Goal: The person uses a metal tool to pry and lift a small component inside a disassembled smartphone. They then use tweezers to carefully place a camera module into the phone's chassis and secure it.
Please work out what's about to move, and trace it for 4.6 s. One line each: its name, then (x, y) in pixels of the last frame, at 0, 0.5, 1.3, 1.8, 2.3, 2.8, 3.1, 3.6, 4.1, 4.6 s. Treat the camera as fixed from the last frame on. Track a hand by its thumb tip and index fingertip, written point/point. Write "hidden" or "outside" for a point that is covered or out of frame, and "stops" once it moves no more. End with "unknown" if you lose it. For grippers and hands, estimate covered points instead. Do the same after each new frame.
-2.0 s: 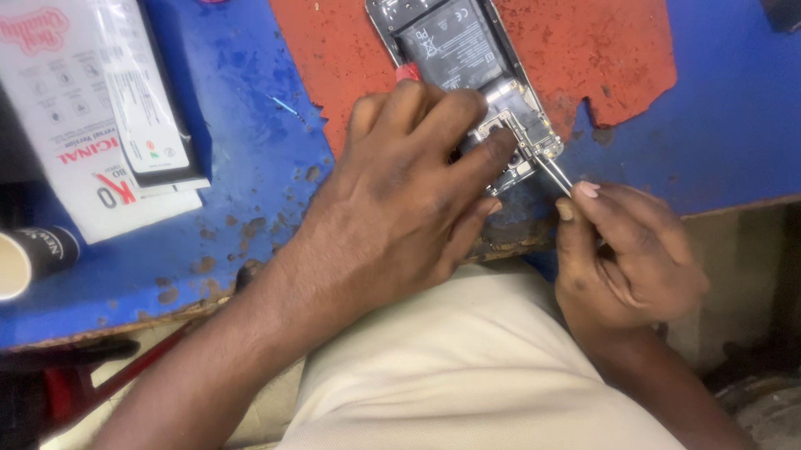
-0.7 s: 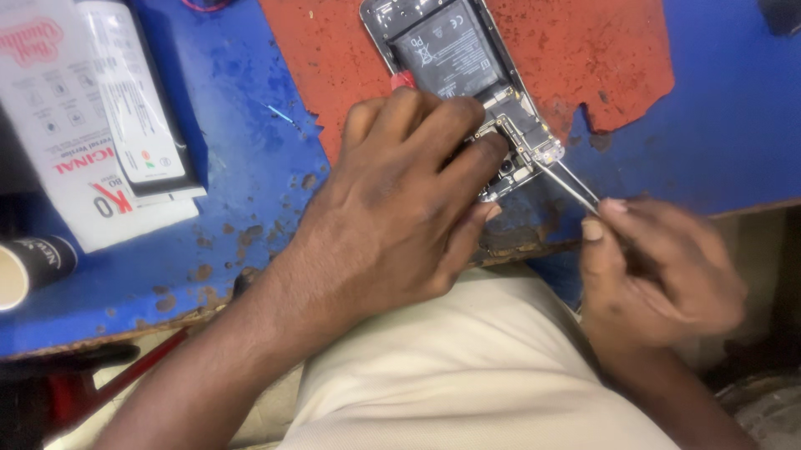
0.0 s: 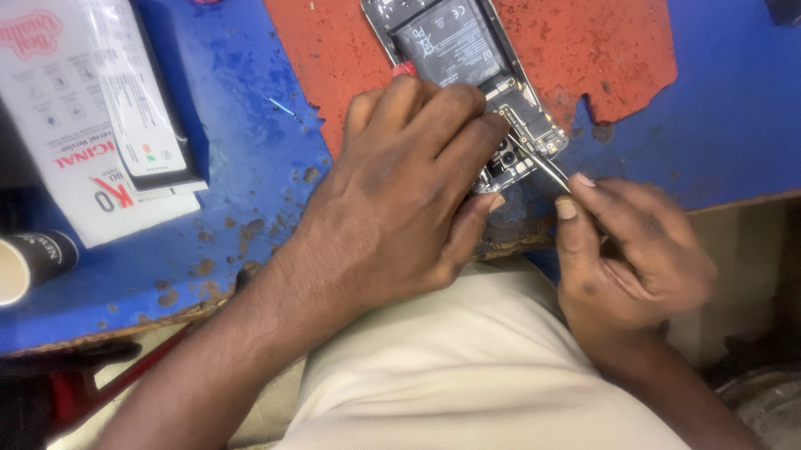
metal tweezers: (563, 183) (555, 189) (565, 189) (561, 187) (603, 190) (631, 188) (635, 184) (590, 198) (585, 196) (565, 193)
left hand: (486, 206)/(499, 129) (487, 205)/(503, 119) (490, 207)/(508, 107) (489, 204)/(508, 104) (489, 206)/(508, 107) (490, 201)/(509, 107) (491, 205)/(507, 107) (495, 208)/(513, 112) (491, 211)/(515, 113) (493, 216)/(519, 125)
right hand: (569, 197)/(581, 181) (560, 208)/(566, 191) (567, 200)/(580, 192) (565, 198)/(577, 193) (604, 205)/(631, 195) (639, 206)/(649, 185) (634, 190)/(642, 163) (579, 191)/(593, 168) (574, 191)/(588, 167) (567, 201)/(578, 181)

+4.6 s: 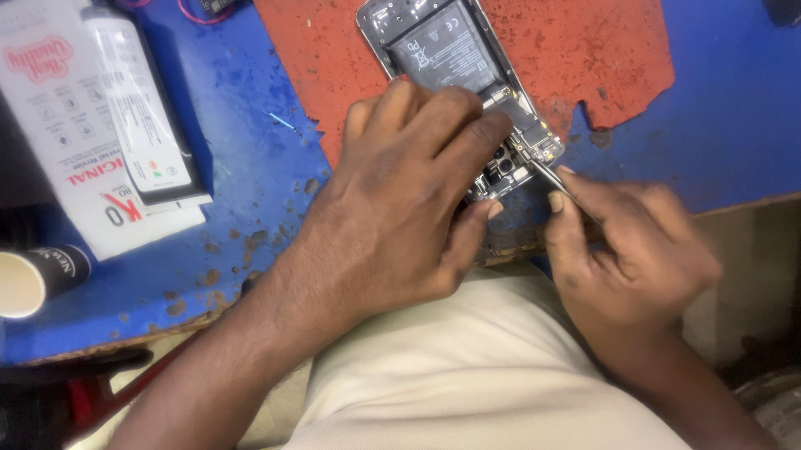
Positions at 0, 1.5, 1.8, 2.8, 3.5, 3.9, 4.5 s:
metal tweezers: (561, 188) (556, 203) (554, 204) (562, 206) (560, 203) (556, 207) (549, 213)
left hand: (484, 213)/(502, 120) (481, 220)/(502, 129) (480, 219)/(504, 130) (482, 219)/(499, 139) (484, 214)/(499, 137) (484, 216)/(503, 139) (483, 215)/(503, 146)
right hand: (564, 196)/(573, 174) (559, 210)/(567, 189) (558, 215)/(568, 189) (565, 216)/(577, 191) (562, 218)/(577, 187) (557, 218)/(572, 190) (548, 224)/(565, 192)

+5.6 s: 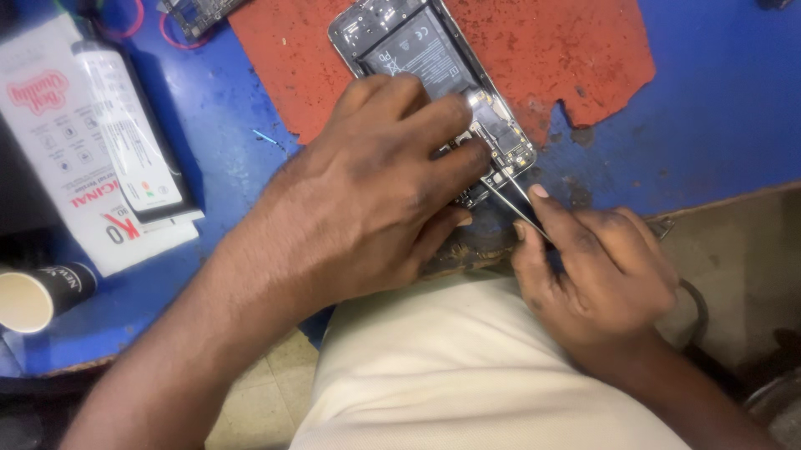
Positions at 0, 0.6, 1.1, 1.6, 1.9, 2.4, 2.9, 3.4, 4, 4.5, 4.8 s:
metal tweezers: (526, 210) (523, 212) (519, 207) (524, 196) (525, 192) (527, 194) (565, 193) (659, 212) (545, 208) (539, 204) (541, 201)
left hand: (462, 223)/(465, 168) (460, 228)/(476, 138) (458, 225)/(474, 132) (457, 213)/(483, 116) (454, 213)/(480, 116) (454, 212)/(482, 119) (450, 211)/(479, 121) (458, 211)/(484, 114) stops
right hand: (528, 222)/(539, 189) (523, 221)/(538, 190) (519, 217)/(532, 186) (526, 211)/(536, 177) (527, 206)/(536, 177) (530, 207)/(539, 175) (567, 198)/(579, 176) (589, 203)/(601, 179) (506, 176)/(521, 162) stops

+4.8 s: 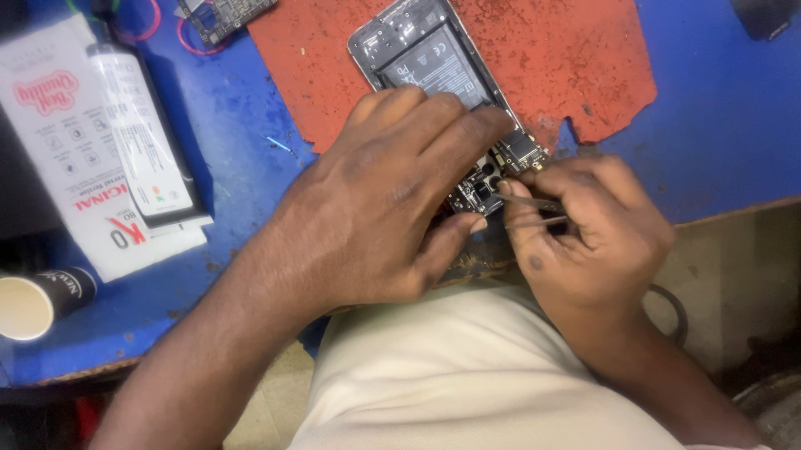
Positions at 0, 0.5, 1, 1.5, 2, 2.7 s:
metal tweezers: (548, 212) (537, 243) (558, 237) (581, 231) (578, 243) (649, 145)
phone circuit board with camera module: (497, 171) (498, 171) (499, 176) (498, 178) (513, 176) (507, 182)
left hand: (465, 224)/(498, 124) (470, 224)/(499, 124) (470, 225)/(499, 122) (469, 228)/(502, 129) (507, 211)/(499, 163) (502, 241)/(497, 149)
right hand: (511, 182)/(532, 174) (502, 193)/(525, 179) (523, 189)/(541, 185) (527, 185)/(580, 163) (530, 187)/(576, 171) (610, 139)/(650, 114)

